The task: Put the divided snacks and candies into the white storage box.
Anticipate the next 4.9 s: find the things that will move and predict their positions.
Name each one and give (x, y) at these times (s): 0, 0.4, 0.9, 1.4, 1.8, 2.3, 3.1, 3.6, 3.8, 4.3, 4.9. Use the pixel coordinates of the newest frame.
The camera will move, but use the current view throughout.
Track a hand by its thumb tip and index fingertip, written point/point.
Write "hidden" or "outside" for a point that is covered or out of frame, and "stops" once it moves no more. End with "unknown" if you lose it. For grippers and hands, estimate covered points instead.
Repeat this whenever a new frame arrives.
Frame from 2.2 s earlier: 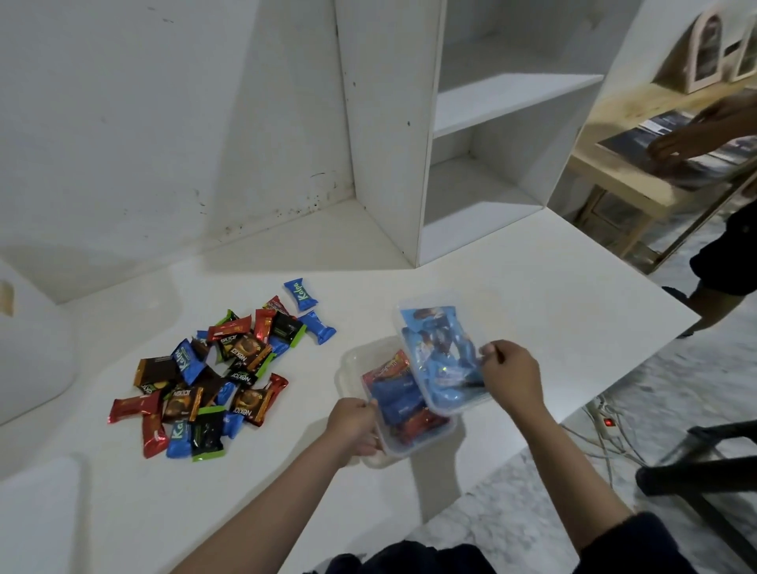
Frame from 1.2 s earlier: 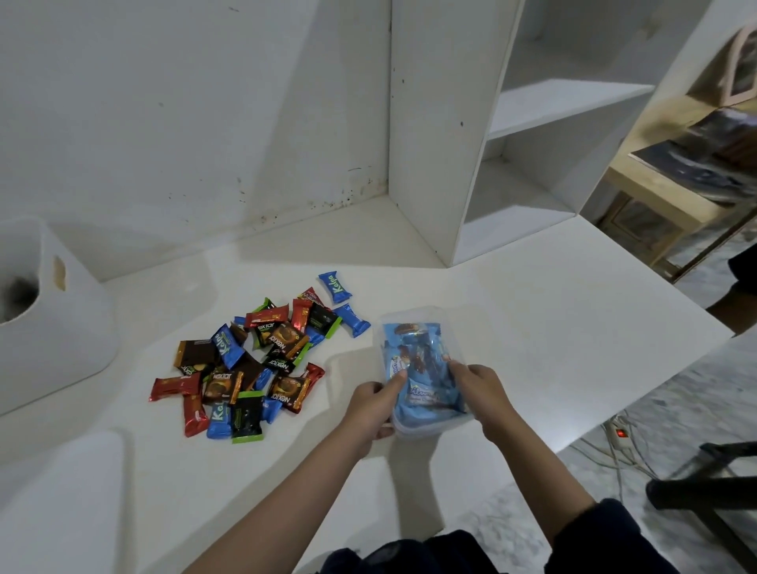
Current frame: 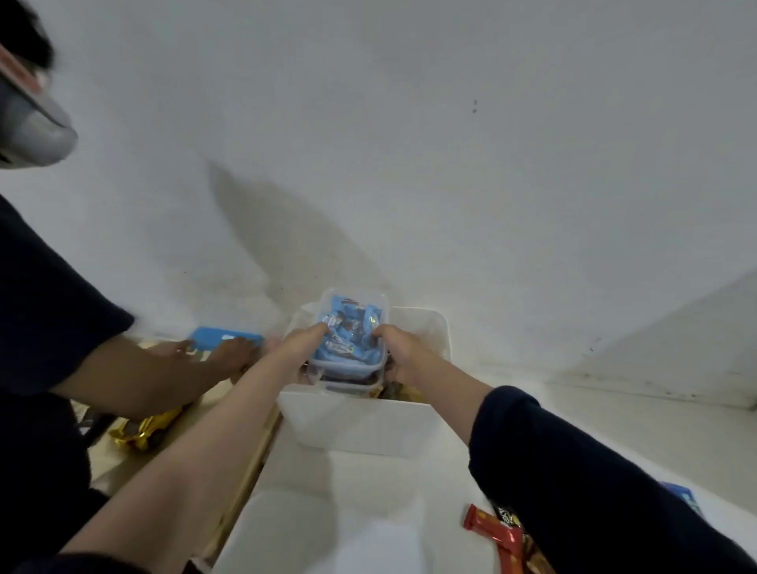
clear container of light blue snack packets: (351, 331) (344, 362) (336, 370) (339, 365) (326, 362) stops
clear container of red and blue snacks: (348, 376) (339, 392) (330, 400) (334, 396) hidden hidden hidden hidden hidden hidden hidden
handful of brown, red and blue candies: (512, 551) (512, 551) (512, 551) (512, 551) (512, 551) (518, 546) (502, 563) outside (503, 556) (411, 380) (372, 366)
handful of brown, green and blue candies: hidden hidden hidden hidden hidden (622, 536) (613, 537) (600, 539) (606, 518) (498, 388) (435, 361)
left hand: (330, 333)/(327, 346) (326, 359)/(325, 370) (324, 376)/(316, 375) (333, 365)/(328, 363) (387, 357)/(370, 350) (579, 551)/(521, 504) outside/(536, 528) outside/(554, 567) outside/(556, 552) (428, 409)/(441, 383) (386, 371)/(379, 367)
right hand: (367, 343)/(364, 341) (358, 364)/(347, 372) (345, 380)/(338, 383) (351, 367)/(347, 368) (408, 340)/(421, 347) (655, 552)/(649, 541) outside/(627, 495) (616, 570)/(618, 537) (621, 546)/(624, 511) (488, 402)/(497, 381) (406, 356)/(425, 362)

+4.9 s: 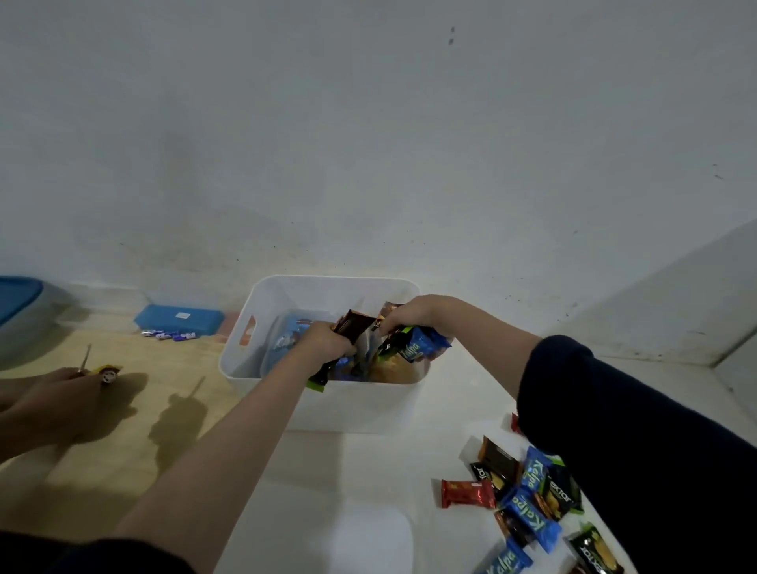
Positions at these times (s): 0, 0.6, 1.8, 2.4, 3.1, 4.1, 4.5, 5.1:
handful of brown, red and blue candies: (343, 341) (354, 364) hidden hidden hidden hidden hidden hidden
handful of brown, green and blue candies: (408, 337) (396, 353) hidden hidden hidden hidden hidden hidden
handful of blue and brown candies: (509, 488) (509, 488) (509, 488) (524, 474) (502, 480) (436, 365) (325, 323) (357, 341)
handful of black and green candies: (585, 538) (585, 538) (585, 538) (562, 469) (545, 497) (521, 339) (397, 308) (386, 345)
left hand: (355, 350)/(348, 345) (356, 326)/(341, 338) (548, 529)/(465, 493) (570, 533)/(523, 450) (527, 509)/(515, 486) (465, 393)/(455, 384) (348, 338)/(333, 333) (377, 346)/(334, 315)
right hand: (375, 335)/(396, 340) (381, 336)/(398, 334) outside/(609, 497) (580, 516)/(558, 417) (554, 501)/(561, 485) (512, 352)/(522, 347) (383, 316)/(391, 313) (396, 340)/(403, 342)

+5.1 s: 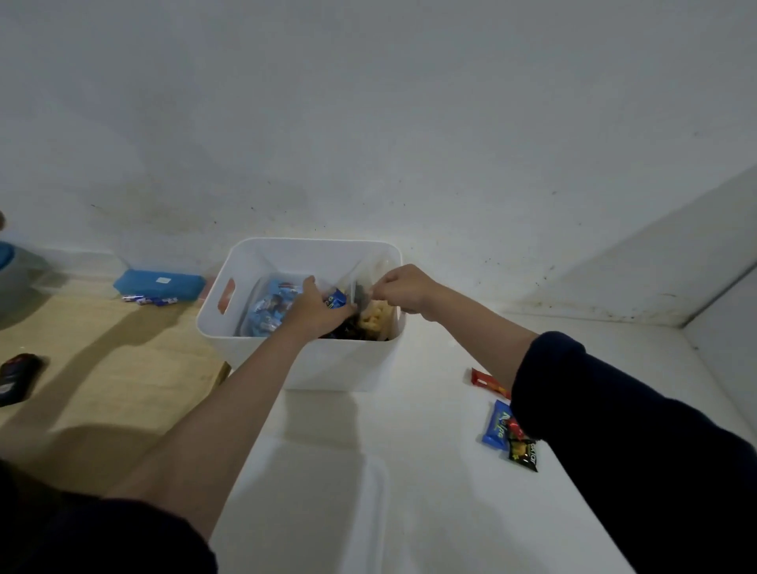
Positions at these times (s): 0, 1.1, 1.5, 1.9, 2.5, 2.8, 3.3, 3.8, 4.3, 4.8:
handful of blue and brown candies: (337, 303) (324, 330) (324, 330) (324, 330) (324, 330) (324, 330) (324, 330) hidden hidden hidden
handful of red, blue and black candies: (511, 432) (520, 427) (506, 440) (493, 370) (490, 395) (521, 362) (420, 286) (357, 312) (362, 330) hidden
left hand: (355, 306)/(313, 277) (464, 418)/(437, 382) (441, 436)/(402, 411) (441, 438)/(403, 412) (440, 439)/(403, 412) (440, 440)/(403, 413) (442, 442)/(406, 418) (442, 443)/(405, 418) (429, 434)/(399, 407) (242, 536)/(196, 513)
right hand: (373, 299)/(381, 301) (485, 465)/(499, 410) (497, 458)/(503, 450) (490, 381)/(496, 371) (489, 400)/(484, 389) (507, 351)/(510, 343) (402, 284)/(409, 266) (349, 320)/(340, 301) (377, 338)/(367, 324) (358, 547)/(375, 506)

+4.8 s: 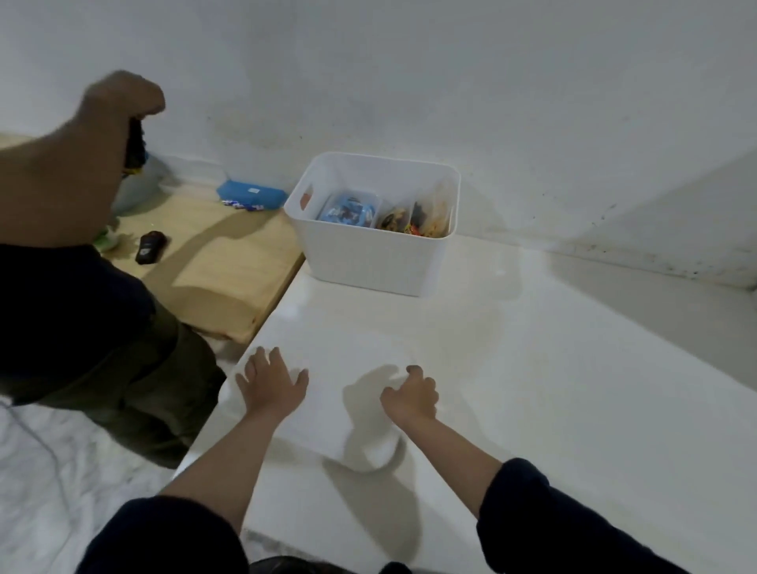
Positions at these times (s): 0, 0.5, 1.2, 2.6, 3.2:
white storage box lid: (325, 396) (326, 392) (341, 289) (379, 203) (379, 200)
left hand: (305, 370)/(273, 350) (273, 386)/(233, 384) (243, 288)/(219, 304) (324, 189)/(295, 191) (336, 193)/(313, 176)
right hand: (390, 390)/(407, 372) (381, 400)/(405, 379) (405, 299)/(427, 274) (434, 203)/(448, 193) (428, 200)/(446, 187)

